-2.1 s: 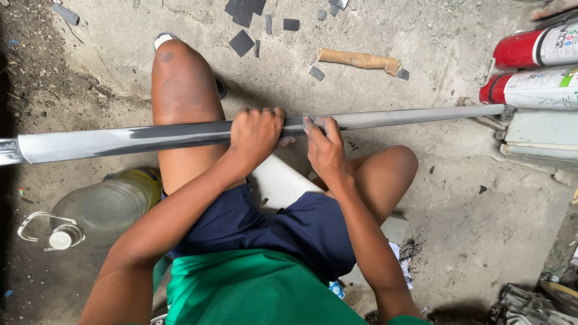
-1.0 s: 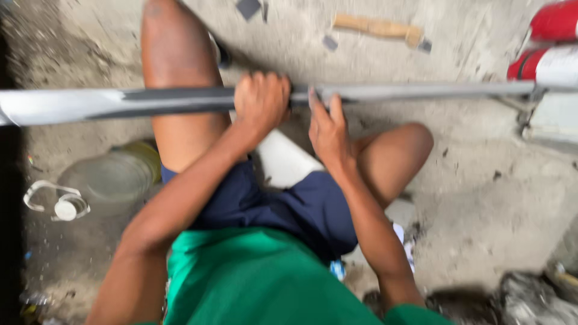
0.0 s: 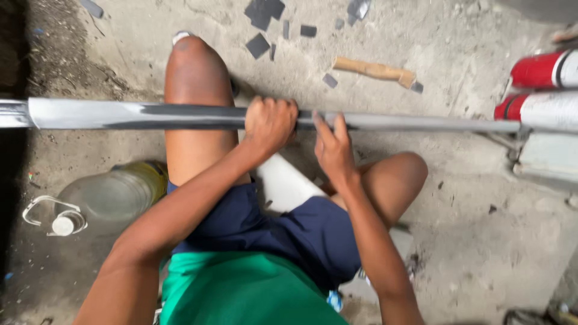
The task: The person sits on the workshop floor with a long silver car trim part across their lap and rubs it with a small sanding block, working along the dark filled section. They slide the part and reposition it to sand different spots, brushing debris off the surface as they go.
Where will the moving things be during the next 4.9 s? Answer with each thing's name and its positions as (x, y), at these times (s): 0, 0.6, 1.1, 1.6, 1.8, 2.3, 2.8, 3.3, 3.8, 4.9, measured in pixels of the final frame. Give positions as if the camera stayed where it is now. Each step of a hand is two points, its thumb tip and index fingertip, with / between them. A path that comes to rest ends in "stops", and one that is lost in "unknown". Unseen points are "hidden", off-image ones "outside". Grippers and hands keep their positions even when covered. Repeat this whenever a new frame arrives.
small gray sandpaper piece: (329, 118) (328, 121) (326, 125) (326, 117) (326, 117) (324, 120) (325, 122) (330, 126) (332, 123) (342, 122)
left hand: (287, 125)/(285, 113) (286, 129)/(283, 115) (286, 133)/(281, 119) (287, 132)/(281, 117) (282, 126)/(278, 114) (284, 124)/(281, 108) (287, 128)/(282, 112) (288, 117)/(285, 110) (289, 124)/(286, 114) (300, 121)/(298, 121)
right hand: (321, 136)/(314, 120) (320, 133)/(314, 117) (321, 131)/(313, 114) (318, 126)/(314, 113) (320, 127)/(314, 115) (317, 127)/(311, 113) (317, 123)/(312, 111) (316, 129)/(314, 119) (326, 122)/(327, 116) (325, 110)/(334, 113)

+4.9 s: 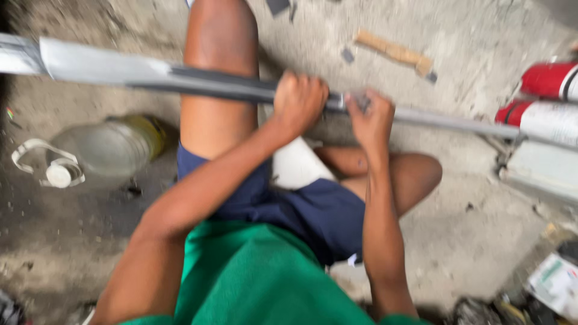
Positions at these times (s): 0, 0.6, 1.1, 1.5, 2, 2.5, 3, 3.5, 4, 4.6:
long silver car trim rail: (329, 101) (323, 103) (324, 100) (323, 100) (318, 101) (315, 98) (312, 102) (312, 100) (316, 98) (318, 95)
small gray sandpaper piece: (360, 103) (352, 109) (350, 112) (352, 103) (348, 98) (344, 103) (342, 109) (338, 108) (342, 95) (357, 104)
left hand: (317, 95)/(314, 94) (313, 94)/(308, 92) (310, 92)/(307, 91) (310, 94)/(307, 91) (303, 109)/(301, 90) (299, 104)/(298, 85) (299, 104)/(297, 88) (298, 105)/(297, 90) (303, 98)/(300, 89) (303, 100)/(303, 83)
right hand: (345, 87)/(354, 92) (343, 96)/(346, 102) (338, 97)/(343, 98) (339, 96)/(347, 108) (334, 95)/(341, 100) (333, 94)/(338, 95) (334, 94)/(339, 94) (330, 92)/(337, 101) (334, 87)/(337, 88) (339, 97)/(346, 88)

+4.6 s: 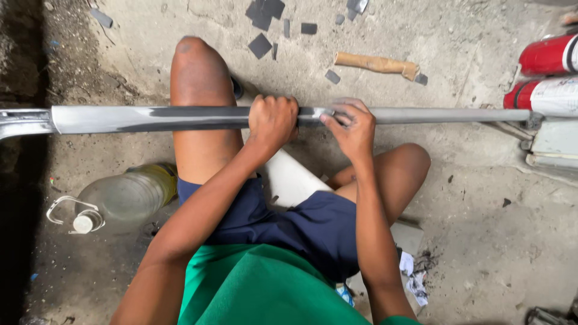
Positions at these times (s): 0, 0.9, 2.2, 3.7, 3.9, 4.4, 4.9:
small gray sandpaper piece: (340, 117) (340, 118) (339, 113) (326, 112) (325, 121) (331, 120) (332, 107)
right hand: (322, 114)/(326, 105) (325, 117)/(328, 109) (322, 113)/(326, 110) (315, 115)/(317, 111) (314, 119)/(316, 115) (314, 114)/(321, 115) (325, 105)/(329, 107)

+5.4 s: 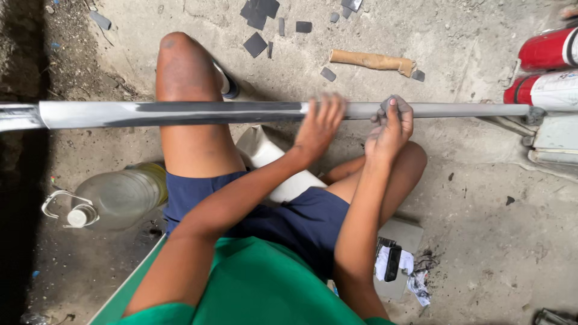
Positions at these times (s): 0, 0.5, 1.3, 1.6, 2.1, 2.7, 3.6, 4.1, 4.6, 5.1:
small gray sandpaper piece: (389, 104) (351, 110) (306, 115) (335, 119) (305, 128) (317, 126) (314, 127) (313, 124) (363, 124) (338, 118)
left hand: (328, 122)/(343, 95) (267, 122)/(268, 91) (271, 121)/(269, 111) (270, 118)/(268, 114) (266, 122)/(265, 113) (264, 119)/(263, 111) stops
right hand: (392, 97)/(393, 95) (338, 107)/(342, 101) (313, 115)/(314, 106) (320, 114)/(323, 110) (309, 119)/(310, 117) (312, 117)/(322, 127) (309, 117)/(308, 136) (303, 115)/(305, 135) (346, 113)/(348, 118) (319, 120)/(333, 107)

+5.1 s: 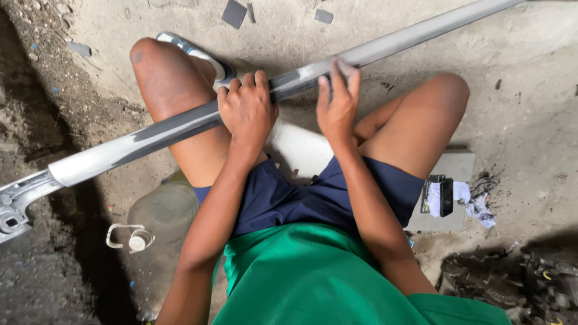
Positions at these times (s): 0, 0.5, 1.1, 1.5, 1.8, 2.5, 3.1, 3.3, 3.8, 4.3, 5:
long silver car trim rail: (287, 84) (285, 85) (287, 85) (287, 85) (280, 88) (284, 101) (296, 138) (294, 138) (281, 98) (302, 72) (290, 82)
small gray sandpaper piece: (344, 68) (309, 78) (351, 60) (297, 72) hidden hidden (260, 98) (268, 98) (293, 99) (329, 101) (339, 62)
left hand: (263, 96)/(259, 86) (269, 97)/(262, 86) (265, 98)/(259, 87) (265, 102)/(259, 89) (265, 97)/(259, 88) (264, 116)/(256, 90) (267, 139)/(257, 138) (261, 138)/(250, 135) (341, 65)/(345, 51) (317, 94)/(321, 29) (266, 100)/(264, 70)
right hand: (324, 77)/(335, 57) (305, 88)/(306, 66) (325, 78)/(320, 56) (327, 73)/(326, 53) (297, 87)/(298, 78) (288, 114)/(287, 110) (252, 103)/(249, 100) (260, 112)/(261, 114) (291, 96)/(292, 93) (319, 94)/(319, 83) (323, 77)/(316, 62)

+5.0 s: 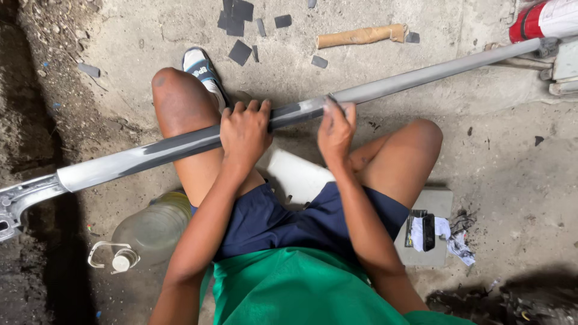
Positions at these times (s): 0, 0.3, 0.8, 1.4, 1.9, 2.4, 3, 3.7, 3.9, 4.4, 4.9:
long silver car trim rail: (289, 116) (288, 115) (284, 114) (284, 118) (288, 115) (285, 109) (289, 99) (288, 111) (281, 103) (277, 107) (281, 104)
small gray sandpaper piece: (333, 102) (333, 105) (300, 113) (299, 109) (345, 96) (281, 104) (445, 98) (425, 87) (443, 94) (440, 95) (428, 89)
left hand: (265, 130)/(266, 104) (268, 132)/(265, 106) (264, 129)/(263, 102) (270, 130)/(268, 96) (272, 131)/(268, 95) (268, 118)/(267, 98) (413, 94)/(418, 62) (282, 123)/(261, 72) (387, 76)/(394, 51) (286, 137)/(286, 93) (173, 134)/(119, 103)
right hand: (319, 114)/(314, 100) (318, 116)/(317, 100) (299, 122)/(294, 109) (303, 115)/(300, 105) (330, 102)/(326, 96) (293, 115)/(289, 107) (457, 85)/(458, 79) (440, 92)/(438, 87) (449, 93)/(447, 87) (449, 94)/(447, 88) (439, 91)/(437, 89)

